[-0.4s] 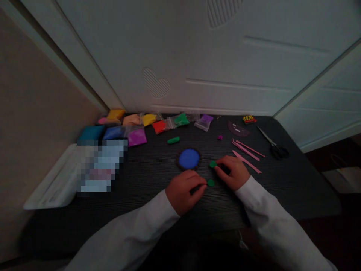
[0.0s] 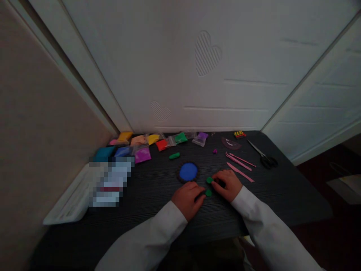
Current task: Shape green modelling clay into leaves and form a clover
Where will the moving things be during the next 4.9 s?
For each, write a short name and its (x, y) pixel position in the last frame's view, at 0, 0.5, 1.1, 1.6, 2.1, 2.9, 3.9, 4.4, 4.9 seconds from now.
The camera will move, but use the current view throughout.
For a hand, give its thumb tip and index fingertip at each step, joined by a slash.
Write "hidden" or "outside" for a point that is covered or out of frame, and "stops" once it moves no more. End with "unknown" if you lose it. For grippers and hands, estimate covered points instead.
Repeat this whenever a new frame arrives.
green clay leaf: (209, 193) (209, 191) (187, 175) (197, 165) (198, 169) (198, 170) (200, 167) (198, 171) (197, 172)
green clay leaf: (209, 180) (210, 182) (202, 195) stops
left hand: (204, 196)/(207, 191) (203, 194)/(206, 190) (182, 179)/(184, 173) (191, 169)/(195, 164) (190, 173)/(194, 168) (191, 175)/(194, 169) (192, 173)/(195, 171) (190, 172)/(193, 168) (193, 174)/(195, 172)
right hand: (213, 184)/(212, 182) (214, 187)/(212, 183) (211, 187)/(206, 179) (203, 162)/(198, 158) (198, 171)/(197, 168) (199, 172)/(198, 171) (200, 169)/(199, 167) (197, 176)/(197, 168) (197, 178)/(196, 167)

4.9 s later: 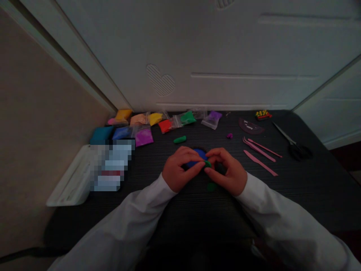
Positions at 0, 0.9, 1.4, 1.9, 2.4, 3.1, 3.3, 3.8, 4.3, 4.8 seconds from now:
left hand: (203, 166)/(205, 164) (199, 159)/(201, 152) (201, 162)/(201, 157) (201, 162)/(201, 155) (201, 162)/(201, 154) (202, 163)/(201, 153) (202, 163)/(201, 152) stops
right hand: (207, 171)/(207, 157) (211, 164)/(206, 159) (209, 164)/(205, 160) (209, 165)/(204, 162) stops

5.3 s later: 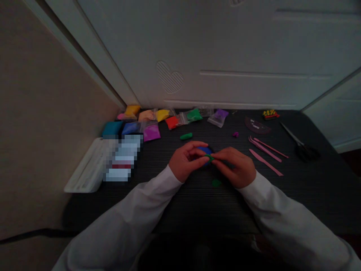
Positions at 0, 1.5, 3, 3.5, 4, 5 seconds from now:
left hand: (210, 160)/(207, 146) (209, 159)/(208, 154) (207, 158)/(207, 148) stops

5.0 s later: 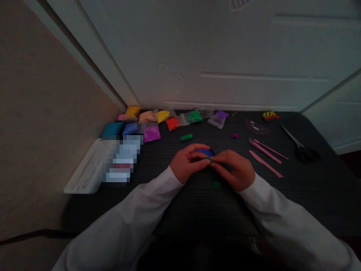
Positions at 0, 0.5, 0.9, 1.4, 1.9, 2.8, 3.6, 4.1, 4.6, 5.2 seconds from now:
green clay leaf: (211, 161) (211, 161) (211, 161) (211, 161) (210, 161) (210, 160) (210, 160) (210, 160) (243, 74) hidden
left hand: (210, 163)/(209, 149) (210, 162)/(207, 148) (210, 163)/(208, 148) (210, 162)/(207, 147) (209, 160)/(206, 146) (208, 160)/(205, 145) (208, 160)/(206, 146) (207, 158)/(206, 146) (202, 77)/(191, 59) unknown
right hand: (215, 167)/(211, 161) (215, 167)/(211, 161) (215, 168)/(211, 161) (215, 167)/(211, 161) (215, 167)/(211, 161) (216, 166)/(212, 160) (217, 166)/(213, 160) (216, 164)/(212, 159) (255, 101)/(258, 77) unknown

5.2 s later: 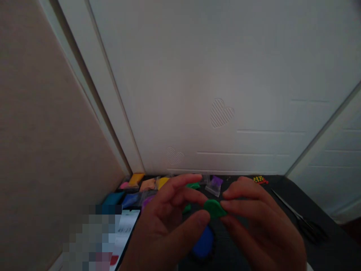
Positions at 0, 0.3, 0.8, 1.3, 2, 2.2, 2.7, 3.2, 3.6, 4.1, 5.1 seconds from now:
green clay leaf: (215, 209) (214, 210) (216, 211) (213, 218) (214, 220) (217, 223) (226, 226) (225, 224) (229, 226) (228, 225) (224, 225)
left hand: (209, 209)/(200, 179) (210, 210)/(200, 183) (215, 214)/(203, 183) (219, 221)/(206, 186) (216, 224)/(203, 182) (215, 224)/(201, 182) (217, 226)/(202, 187) (212, 233)/(195, 191) (217, 243)/(197, 195) (217, 242)/(200, 196) (218, 234)/(199, 192)
right hand: (226, 217)/(223, 210) (229, 219)/(226, 209) (228, 222)/(222, 217) (228, 234)/(219, 225) (225, 236)/(226, 229) (228, 236)/(229, 221) (227, 241)/(226, 219) (228, 238)/(226, 213) (229, 233)/(225, 217) (229, 232)/(223, 215) (229, 233)/(222, 219)

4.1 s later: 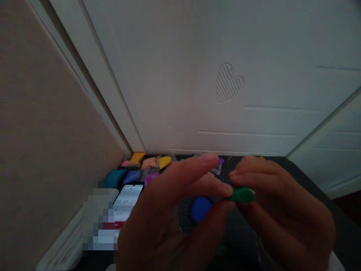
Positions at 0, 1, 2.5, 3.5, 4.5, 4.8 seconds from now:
green clay leaf: (241, 194) (237, 194) (229, 184) (225, 183) (224, 183) (220, 191)
left hand: (227, 211)/(212, 158) (228, 204)/(210, 154) (217, 180)/(203, 148) (213, 184)/(200, 147) (217, 181)/(204, 146) (216, 183)/(206, 149)
right hand: (238, 202)/(235, 184) (238, 203)/(234, 188) (230, 195)/(229, 186) (225, 194)/(224, 182) (228, 189)/(225, 179) (231, 196)/(224, 176)

